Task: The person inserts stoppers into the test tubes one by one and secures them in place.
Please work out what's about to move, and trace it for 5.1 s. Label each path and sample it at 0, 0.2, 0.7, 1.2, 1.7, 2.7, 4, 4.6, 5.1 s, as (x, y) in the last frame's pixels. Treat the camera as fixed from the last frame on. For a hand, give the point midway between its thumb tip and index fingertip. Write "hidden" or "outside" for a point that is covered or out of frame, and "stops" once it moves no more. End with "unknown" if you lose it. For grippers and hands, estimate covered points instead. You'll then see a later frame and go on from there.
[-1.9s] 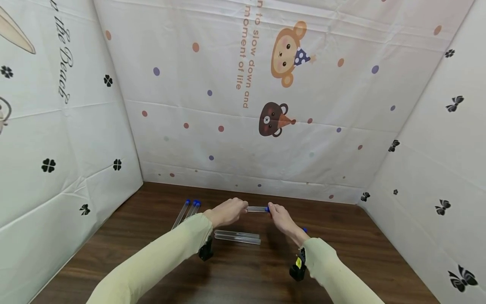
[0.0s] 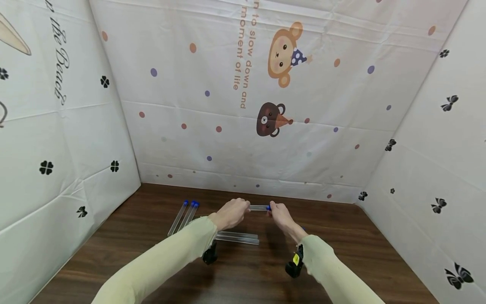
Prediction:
clear test tube: (251, 208) (250, 208) (250, 208) (250, 209) (234, 207) (205, 210) (195, 219) (195, 217) (196, 214)
blue stopper: (269, 208) (269, 208) (268, 207) (267, 208) (250, 203) (215, 193) (203, 205) stops
left hand: (246, 213) (247, 214) (247, 215) (247, 216) (232, 212) (206, 212) (198, 219) (205, 214) (235, 233)
right hand: (272, 210) (272, 210) (272, 212) (271, 211) (282, 214) (298, 214) (298, 217) (303, 221) (300, 229)

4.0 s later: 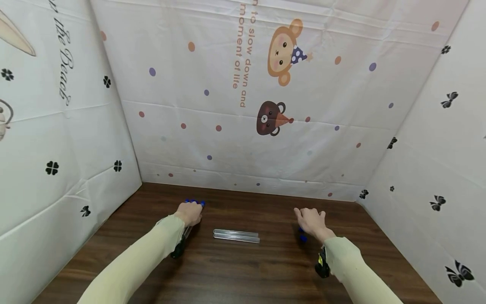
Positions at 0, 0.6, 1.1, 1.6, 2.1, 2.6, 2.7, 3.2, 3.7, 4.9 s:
clear test tube: (236, 232) (236, 232) (237, 232) (237, 231) (239, 226) (241, 218) (241, 216) (241, 211) (242, 211) (246, 212)
blue stopper: (301, 230) (301, 230) (300, 229) (300, 230) (300, 228) (294, 217) (293, 215) (289, 210) (282, 209) (270, 212)
left hand: (198, 218) (205, 213) (235, 233) (235, 235) (238, 231) (239, 221) (238, 220) (239, 215) (242, 213) (245, 215)
right hand: (299, 217) (304, 221) (301, 228) (303, 233) (303, 232) (296, 222) (294, 220) (289, 215) (283, 213) (270, 218)

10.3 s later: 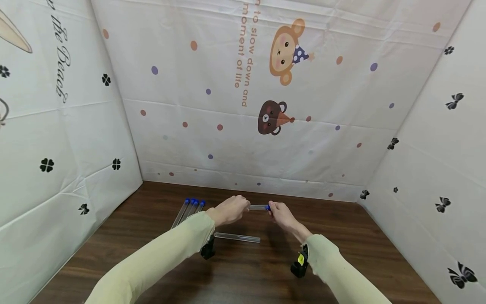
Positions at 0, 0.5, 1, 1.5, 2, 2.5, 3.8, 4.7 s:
clear test tube: (250, 207) (251, 206) (252, 207) (252, 206) (251, 207) (251, 207) (228, 203) (205, 215)
blue stopper: (268, 207) (269, 206) (269, 207) (269, 207) (268, 208) (267, 208) (243, 187) (214, 197)
left hand: (247, 212) (248, 212) (249, 213) (250, 212) (249, 213) (249, 214) (233, 204) (210, 212)
right hand: (272, 210) (272, 209) (272, 209) (273, 209) (271, 211) (270, 211) (282, 210) (304, 220)

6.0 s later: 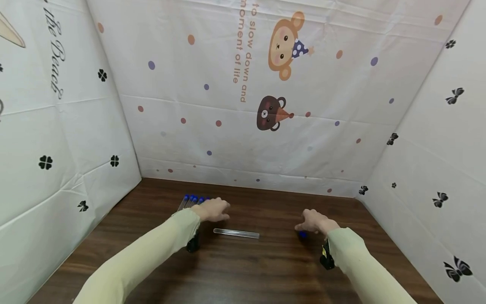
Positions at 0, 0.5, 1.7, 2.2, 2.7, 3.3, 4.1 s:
clear test tube: (236, 233) (237, 233) (244, 202) stops
blue stopper: (302, 235) hidden (280, 203) (272, 204) (270, 205) stops
left hand: (228, 219) (237, 240) (245, 205) (247, 205) (250, 205) (248, 205) (246, 207)
right hand: (302, 229) (305, 236) (280, 208) (271, 209) (269, 210) (271, 203) (270, 207)

